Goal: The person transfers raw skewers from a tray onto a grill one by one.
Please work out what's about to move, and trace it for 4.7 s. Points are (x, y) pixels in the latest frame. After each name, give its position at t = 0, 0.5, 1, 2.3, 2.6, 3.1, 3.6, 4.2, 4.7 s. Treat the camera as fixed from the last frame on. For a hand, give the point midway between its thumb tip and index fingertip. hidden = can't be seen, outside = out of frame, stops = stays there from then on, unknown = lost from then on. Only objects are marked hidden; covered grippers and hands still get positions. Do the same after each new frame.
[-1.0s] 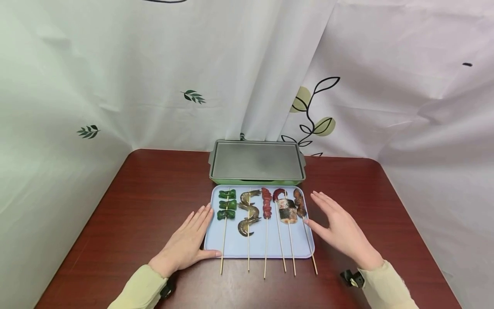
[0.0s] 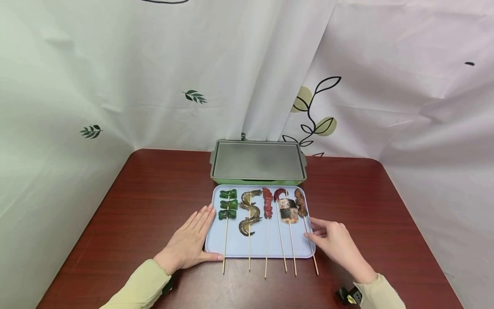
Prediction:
brown meat skewer: (302, 204) (302, 204) (302, 204) (303, 181) (308, 154) (302, 139) (294, 154) stops
right hand: (305, 229) (307, 236) (307, 239) (315, 220) (316, 192) (308, 172) (299, 177) (299, 179) (301, 175)

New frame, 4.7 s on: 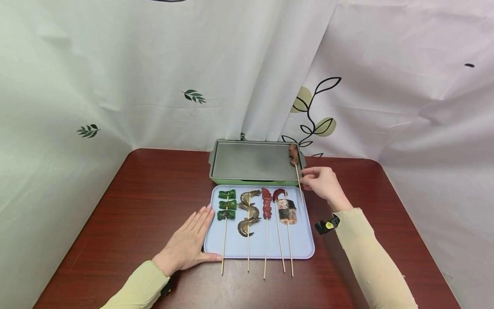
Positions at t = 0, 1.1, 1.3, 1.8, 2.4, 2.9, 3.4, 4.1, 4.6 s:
right hand: (301, 175) (301, 202) (297, 210) (287, 232) (286, 241) (286, 245) (287, 245) (292, 245) (294, 245)

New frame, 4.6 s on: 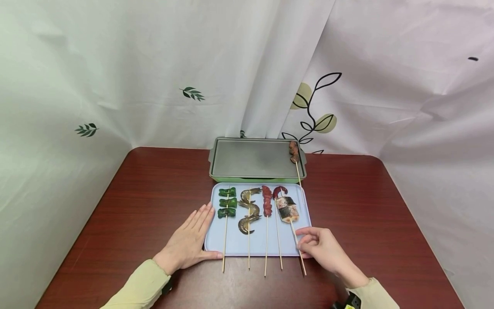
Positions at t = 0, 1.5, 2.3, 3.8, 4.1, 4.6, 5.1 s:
fish chunk skewer: (288, 211) (284, 153) stops
right hand: (295, 243) (289, 185) (284, 174) (288, 170) (287, 175) (281, 202) (279, 227)

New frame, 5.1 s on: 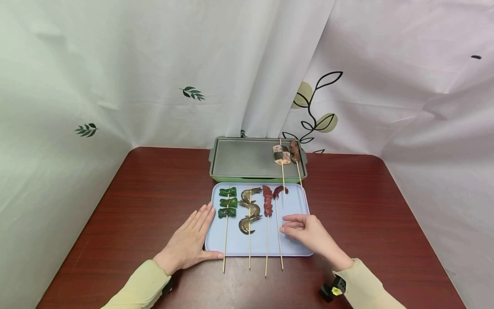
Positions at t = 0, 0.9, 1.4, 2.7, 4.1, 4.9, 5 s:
curved dark red tentacle skewer: (277, 193) (277, 193) (277, 191) (260, 167) (267, 142) stops
right hand: (279, 227) (276, 238) (277, 237) (269, 223) (267, 173) (271, 170) (272, 168)

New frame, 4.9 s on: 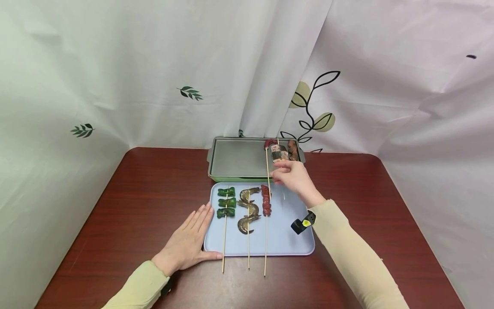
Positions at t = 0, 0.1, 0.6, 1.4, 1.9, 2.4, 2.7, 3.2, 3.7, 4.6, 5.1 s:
right hand: (269, 169) (270, 167) (274, 174) (273, 210) (269, 226) (267, 234) (265, 236) (264, 240) (260, 239) (270, 238) (273, 237)

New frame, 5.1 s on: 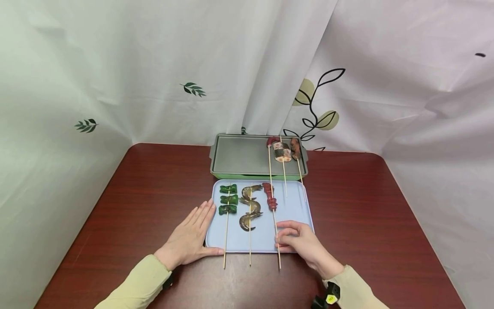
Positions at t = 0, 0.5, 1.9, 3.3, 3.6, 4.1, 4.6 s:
red meat skewer: (271, 198) (268, 197) (263, 164) (262, 149) stops
right hand: (274, 234) (271, 237) (267, 209) (262, 173) (263, 170) (263, 171) (265, 167)

